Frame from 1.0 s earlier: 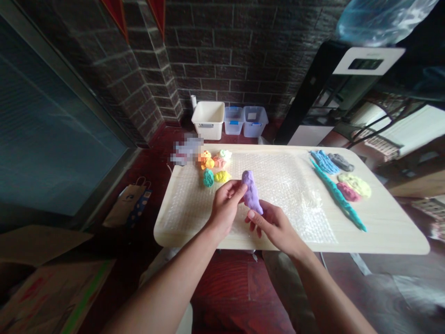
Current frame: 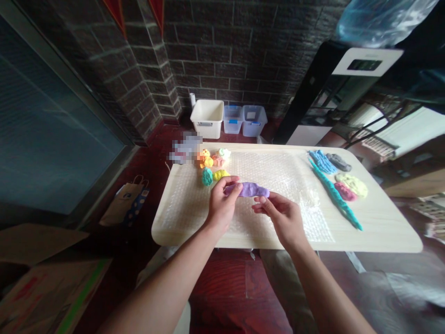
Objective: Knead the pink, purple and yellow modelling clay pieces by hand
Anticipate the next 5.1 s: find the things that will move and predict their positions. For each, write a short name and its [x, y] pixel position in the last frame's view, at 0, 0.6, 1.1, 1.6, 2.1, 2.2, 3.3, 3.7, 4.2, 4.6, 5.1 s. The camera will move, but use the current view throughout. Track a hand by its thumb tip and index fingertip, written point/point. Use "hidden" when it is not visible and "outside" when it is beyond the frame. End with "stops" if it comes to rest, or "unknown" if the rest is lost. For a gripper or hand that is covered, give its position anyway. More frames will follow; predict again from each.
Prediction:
purple modelling clay: [249, 189] [254, 195] [259, 194] [256, 196] [254, 198] [253, 204] stops
left hand: [243, 183]/[239, 180] [256, 192]/[253, 190] [254, 190]/[250, 186] [254, 189]/[248, 183] [257, 191]/[254, 185] [257, 192]/[256, 188] [265, 204]/[265, 201] [266, 204]/[265, 210] [263, 201]/[263, 205] [265, 203]/[262, 203] [267, 213]/[260, 195]
right hand: [260, 199]/[258, 195] [267, 195]/[261, 193] [267, 199]/[269, 189] [263, 201]/[267, 200] [257, 204]/[255, 201] [259, 201]/[258, 197] [264, 202]/[261, 200] [264, 200]/[264, 204] [265, 201]/[261, 202] [265, 200]/[262, 201] [267, 200]/[265, 203]

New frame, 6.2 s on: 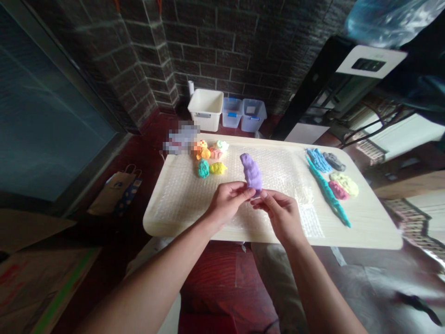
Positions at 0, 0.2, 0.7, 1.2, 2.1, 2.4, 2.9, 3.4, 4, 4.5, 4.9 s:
purple modelling clay: [252, 173] [256, 179] [259, 177] [259, 177] [259, 183] [258, 183] [261, 177] [257, 184] [256, 188] [255, 193] [256, 194]
left hand: [260, 191]/[259, 193] [263, 196]/[259, 199] [265, 201]/[261, 197] [263, 196]/[259, 195] [263, 197]/[260, 194] [261, 193]/[258, 194] [263, 196]/[258, 192] [262, 196]/[258, 195] [261, 194]/[256, 190] stops

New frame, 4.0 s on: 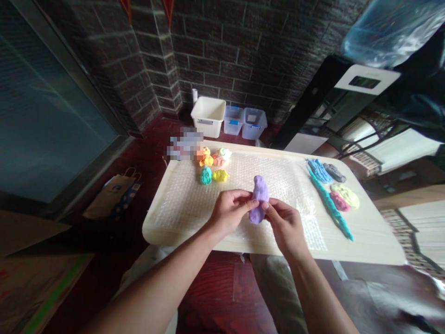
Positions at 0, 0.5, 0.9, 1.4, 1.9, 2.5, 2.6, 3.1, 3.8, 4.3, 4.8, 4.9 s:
purple modelling clay: [259, 198] [258, 202] [260, 203] [260, 204] [262, 198] [266, 196] [266, 201] [267, 207] [242, 204] [211, 190] [213, 199] [215, 202]
left hand: [265, 204]/[260, 200] [264, 205]/[260, 202] [264, 203]/[260, 201] [266, 208]/[262, 201] [264, 204]/[260, 200] [268, 209]/[262, 205] [268, 212]/[263, 212] [269, 218]/[265, 220] [241, 207]/[242, 214] [215, 187]/[220, 195] [218, 191]/[219, 192] [221, 192]/[220, 192]
right hand: [263, 204]/[259, 203] [261, 205]/[258, 204] [263, 204]/[259, 205] [262, 205]/[258, 207] [261, 206]/[260, 205] [267, 201]/[266, 200] [268, 200]/[268, 197] [274, 200]/[270, 206] [248, 190]/[246, 204] [217, 184]/[216, 191] [217, 194]/[216, 200] [219, 195]/[217, 198]

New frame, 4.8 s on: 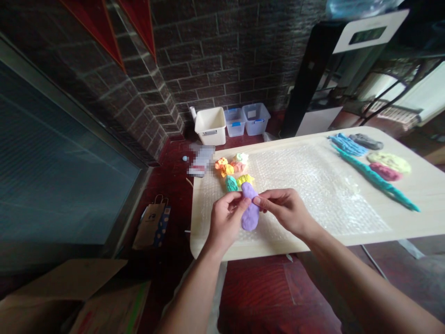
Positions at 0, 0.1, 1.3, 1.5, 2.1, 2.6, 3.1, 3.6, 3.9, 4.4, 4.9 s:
purple modelling clay: [250, 207] [252, 209] [286, 211] [288, 215] [282, 218] [284, 223] [286, 225] [284, 236] [285, 238] [285, 224] [288, 213]
left hand: [252, 197]/[252, 198] [255, 198]/[253, 198] [286, 200]/[282, 198] [288, 200]/[282, 197] [286, 199]/[282, 198] [298, 210]/[296, 213] [305, 218]/[299, 227] [305, 222]/[304, 231] [306, 226]/[308, 236] [304, 231]/[298, 232] [293, 215]/[292, 215]
right hand: [253, 201]/[252, 207] [255, 201]/[252, 204] [291, 202]/[286, 204] [291, 202]/[282, 197] [289, 203]/[278, 196] [289, 204]/[282, 201] [291, 207]/[291, 216] [299, 222]/[289, 217] [301, 228]/[288, 217] [297, 228]/[285, 218] [294, 215]/[282, 203]

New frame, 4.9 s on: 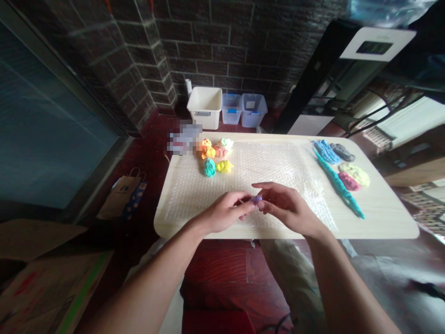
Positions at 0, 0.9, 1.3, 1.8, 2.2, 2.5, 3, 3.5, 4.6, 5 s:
purple modelling clay: [254, 202] [246, 200] [245, 205] [244, 207] [246, 207] [246, 205] [247, 193] [249, 196] stops
left hand: [259, 204]/[259, 205] [255, 206]/[251, 207] [259, 206]/[252, 204] [254, 196]/[251, 201] [258, 204]/[254, 205] [258, 199]/[254, 198] [249, 186]/[248, 178] [251, 188]/[250, 181] [246, 185]/[244, 180] [247, 186]/[243, 180]
right hand: [259, 204]/[252, 192] [253, 206]/[247, 199] [256, 197]/[253, 204] [255, 206]/[249, 197] [256, 210]/[250, 200] [258, 207]/[254, 189] [251, 193]/[250, 195] [255, 191]/[254, 191] [252, 194]/[251, 186] [252, 195]/[253, 189]

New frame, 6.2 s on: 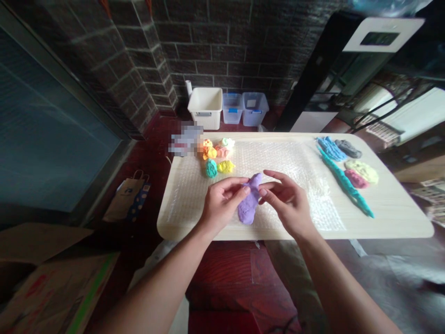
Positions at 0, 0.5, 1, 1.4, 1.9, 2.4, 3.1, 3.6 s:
purple modelling clay: [250, 199] [247, 197] [251, 197] [251, 199] [252, 203] [256, 195] [251, 194] [251, 190]
right hand: [260, 192]/[261, 174] [254, 193]/[254, 187] [258, 190]/[256, 190] [259, 190]/[257, 187] [261, 196]/[259, 189] [262, 195]/[259, 186] [256, 191]/[253, 188] [257, 191]/[254, 191]

